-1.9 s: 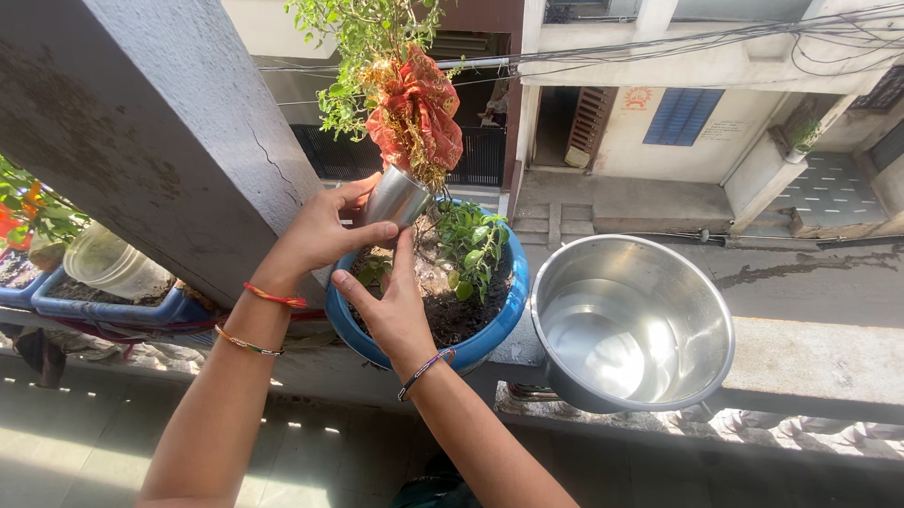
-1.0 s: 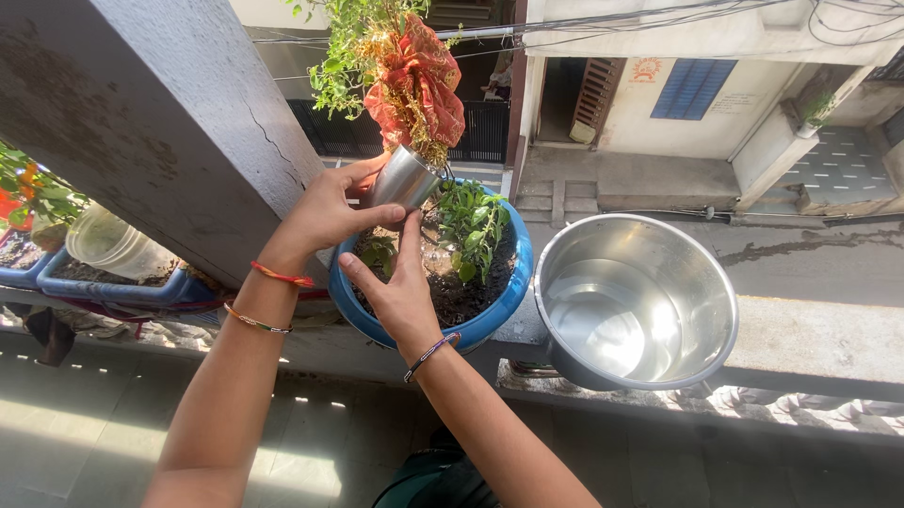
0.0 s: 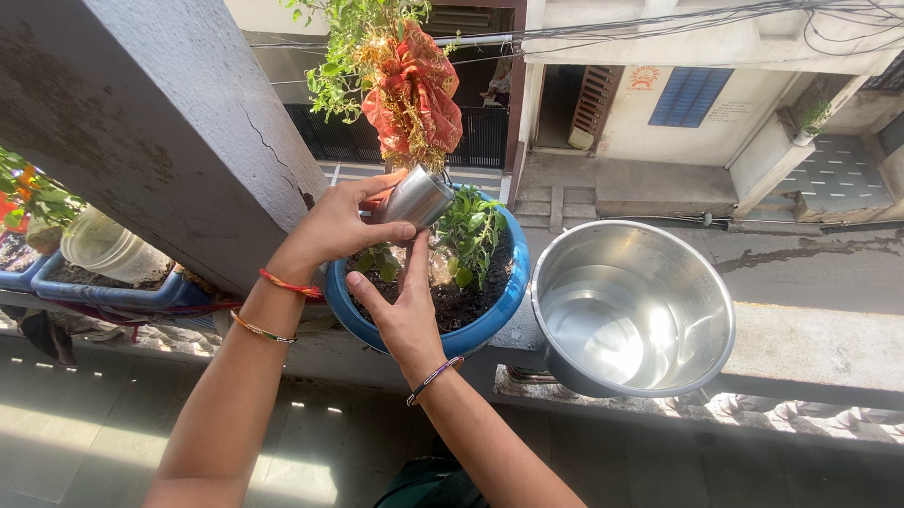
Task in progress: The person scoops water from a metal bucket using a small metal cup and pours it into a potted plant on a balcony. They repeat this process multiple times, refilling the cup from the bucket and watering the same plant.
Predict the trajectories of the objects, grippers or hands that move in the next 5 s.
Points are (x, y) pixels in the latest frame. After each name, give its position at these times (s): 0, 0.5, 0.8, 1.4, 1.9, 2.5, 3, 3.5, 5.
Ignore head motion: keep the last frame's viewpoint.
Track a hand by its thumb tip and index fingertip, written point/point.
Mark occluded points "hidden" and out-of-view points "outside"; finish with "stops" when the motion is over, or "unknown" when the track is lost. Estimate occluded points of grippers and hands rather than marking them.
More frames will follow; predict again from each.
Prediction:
small steel cup: (418, 199) (420, 201) (422, 202) (420, 205) (421, 204) (421, 204) (422, 203) (424, 203) (446, 194)
left hand: (411, 235)/(407, 170) (414, 239)/(414, 172) (414, 241)/(417, 173) (412, 244)/(413, 175) (411, 244)/(415, 174) (411, 245)/(417, 175) (413, 243)/(417, 174) (414, 243)/(422, 173) (433, 234)/(445, 160)
right hand: (349, 276)/(421, 226) (351, 277)/(426, 228) (352, 278)/(426, 230) (349, 284)/(426, 233) (349, 284)/(426, 232) (349, 285)/(426, 232) (350, 284)/(427, 231) (349, 283)/(429, 229) (367, 276)/(444, 219)

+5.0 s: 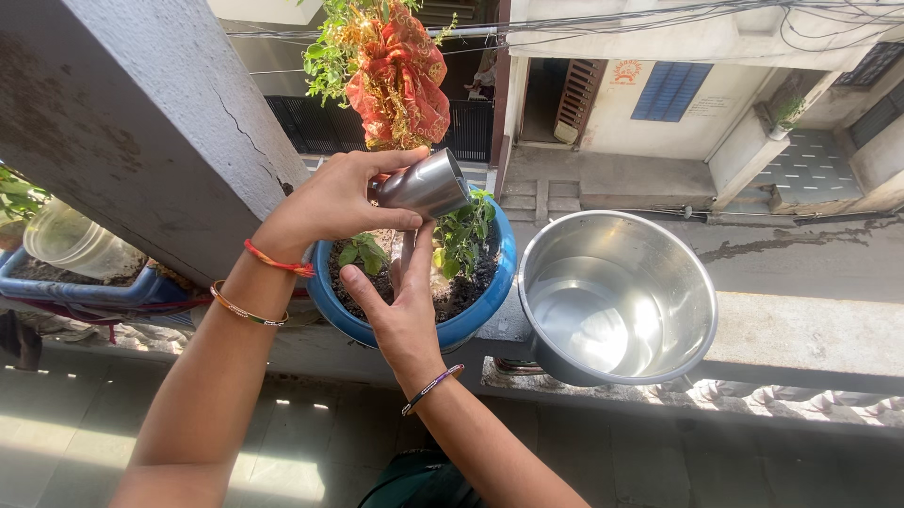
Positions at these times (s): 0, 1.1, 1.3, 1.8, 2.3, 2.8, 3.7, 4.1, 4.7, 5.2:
small steel cup: (427, 186) (421, 205) (422, 206) (416, 209) (397, 207) (380, 200) (352, 201) (338, 214) (354, 208) (388, 187)
left hand: (414, 227)/(426, 151) (407, 244)/(418, 171) (406, 245)/(418, 171) (401, 249)/(414, 178) (385, 243)/(391, 175) (372, 237)/(371, 168) (349, 237)/(339, 171) (334, 247)/(324, 183) (350, 245)/(337, 181) (382, 224)/(373, 158)
right hand: (345, 271)/(425, 212) (340, 288)/(420, 230) (340, 290)/(419, 232) (335, 294)/(415, 234) (319, 296)/(399, 234) (310, 289)/(384, 231) (291, 294)/(361, 229) (274, 308)/(347, 242) (290, 301)/(356, 236) (326, 272)/(393, 218)

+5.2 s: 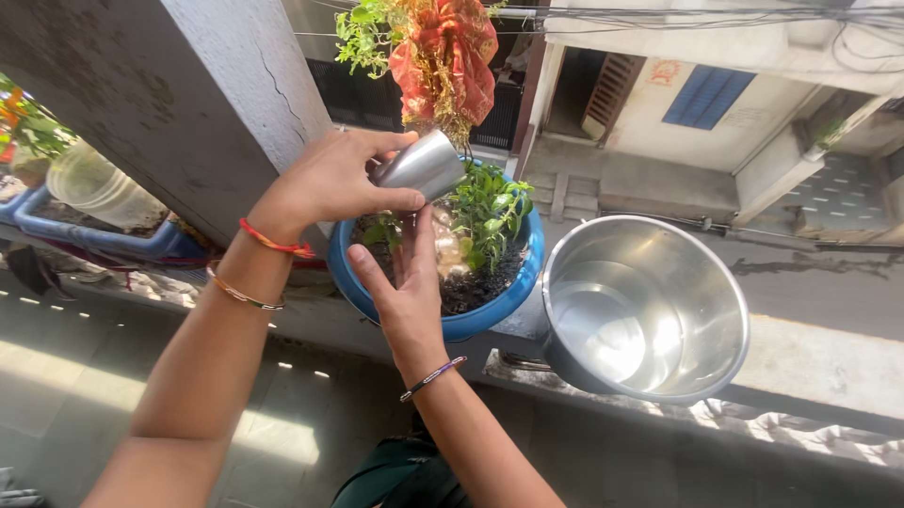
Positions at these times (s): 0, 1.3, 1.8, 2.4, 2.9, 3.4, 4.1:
small steel cup: (424, 168) (448, 182) (429, 184) (439, 192) (421, 194) (383, 196) (346, 209)
left hand: (414, 206)/(409, 135) (440, 217)/(443, 145) (423, 219)/(423, 147) (430, 227)/(437, 158) (414, 229)/(417, 159) (380, 233)/(378, 162) (343, 246)/(340, 173)
right hand: (354, 251)/(424, 201) (369, 256)/(443, 207) (353, 262)/(426, 211) (395, 260)/(445, 219) (378, 263)/(432, 217) (345, 269)/(398, 222) (301, 294)/(360, 233)

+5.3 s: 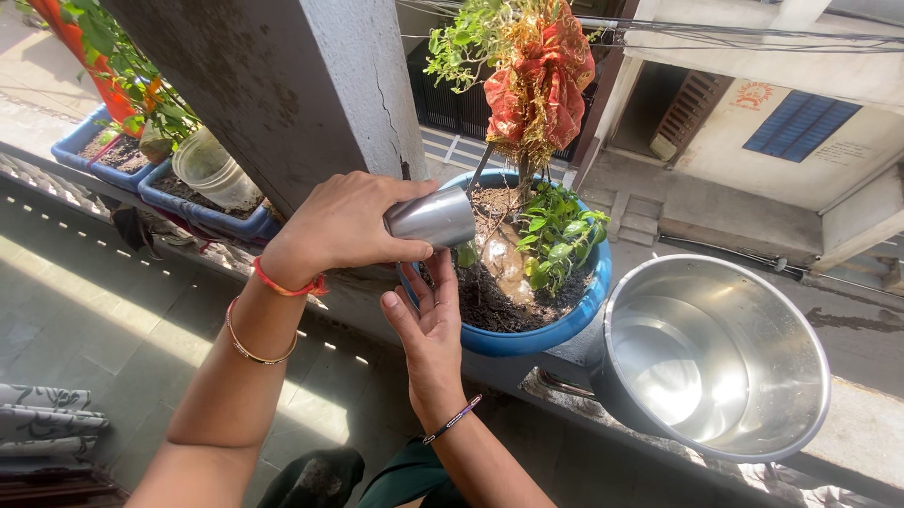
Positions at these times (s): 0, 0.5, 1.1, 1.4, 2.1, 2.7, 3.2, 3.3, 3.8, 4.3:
small steel cup: (434, 220) (438, 213) (685, 262) (717, 315) (695, 336) (733, 297) (648, 246) (641, 242) (635, 237) (632, 237)
left hand: (424, 253)/(431, 186) (430, 251)/(431, 181) (667, 311)/(667, 219) (718, 359)/(699, 281) (696, 375)/(683, 320) (732, 340)/(722, 260) (658, 305)/(647, 269) (654, 301)/(645, 274) (649, 293)/(638, 272) (649, 288)/(640, 269)
right hand: (384, 297)/(439, 243) (403, 288)/(451, 238) (683, 311)/(695, 286) (719, 332)/(706, 332) (681, 336)/(679, 344) (697, 312)/(745, 286) (621, 280)/(670, 224) (617, 276)/(664, 219) (613, 274)/(654, 215) (614, 275)/(651, 214)

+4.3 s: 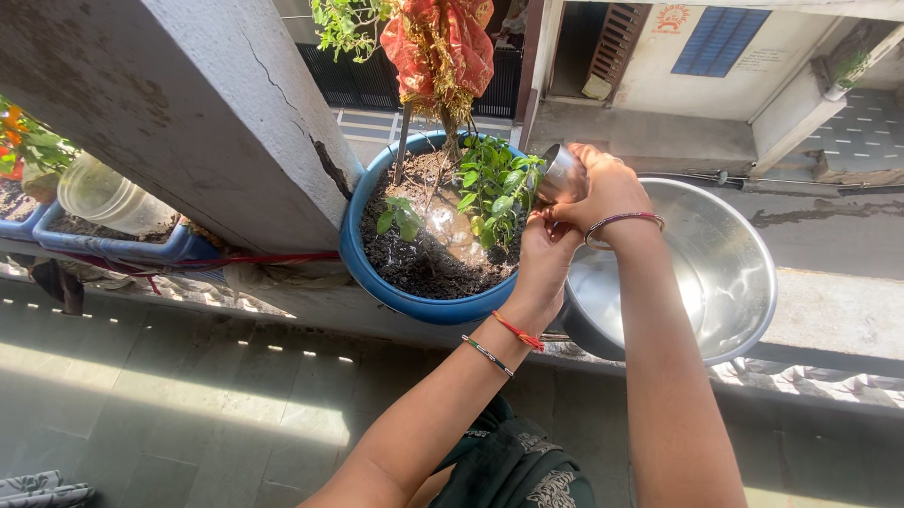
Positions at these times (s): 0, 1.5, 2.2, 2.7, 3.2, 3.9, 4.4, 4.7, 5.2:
small steel cup: (561, 175) (553, 173) (554, 166) (548, 152) (526, 140) (489, 145) (476, 145) (471, 143) (471, 140)
left hand: (585, 222)/(573, 205) (585, 222)/(568, 193) (595, 225)/(566, 183) (595, 220)/(565, 171) (579, 212)/(548, 161) (539, 204)/(513, 163) (527, 204)/(501, 165) (521, 201)/(495, 161) (517, 193)/(495, 160)
right hand: (551, 217)/(575, 148) (547, 216)/(561, 137) (548, 215)/(563, 128) (544, 202)/(563, 106) (524, 194)/(541, 90) (495, 191)/(501, 96) (480, 194)/(485, 95) (471, 191)/(478, 95) (475, 188)/(477, 95)

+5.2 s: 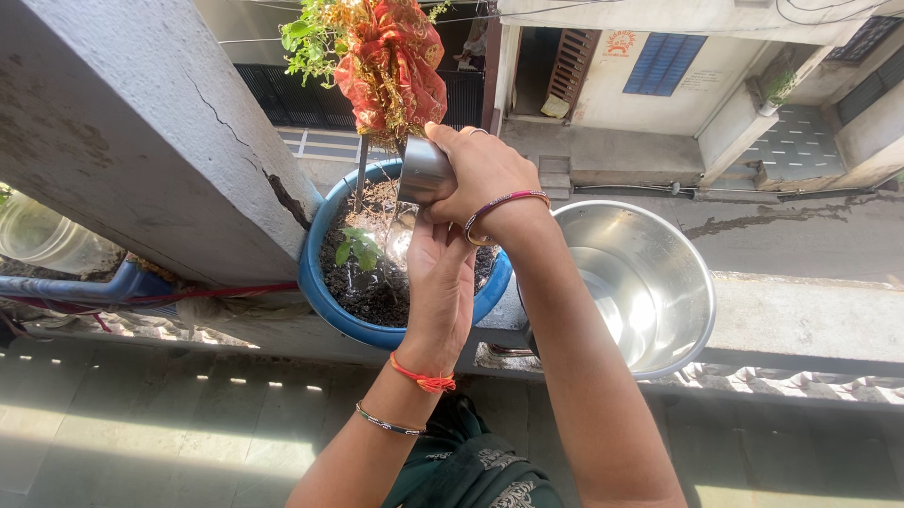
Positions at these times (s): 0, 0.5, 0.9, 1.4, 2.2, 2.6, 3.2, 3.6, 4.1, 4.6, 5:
small steel cup: (427, 171) (426, 164) (434, 156) (432, 143) (436, 135) (443, 128) (459, 126) (457, 107) (457, 111) (547, 146) (609, 240)
left hand: (471, 224)/(450, 190) (472, 220)/(456, 185) (481, 216)/(460, 178) (483, 206)/(462, 167) (490, 202)/(465, 158) (494, 200)/(470, 155) (514, 197)/(488, 153) (509, 173)/(491, 138) (513, 176)/(493, 137) (585, 229)/(555, 179) (620, 320)/(607, 272)
right hand: (432, 217)/(431, 128) (430, 211)/(435, 133) (434, 201)/(455, 127) (424, 188)/(456, 118) (427, 179)/(459, 114) (433, 173)/(467, 110) (450, 169)/(487, 105) (451, 153)/(488, 92) (451, 151)/(486, 96) (530, 177)/(572, 122) (590, 262)/(621, 228)

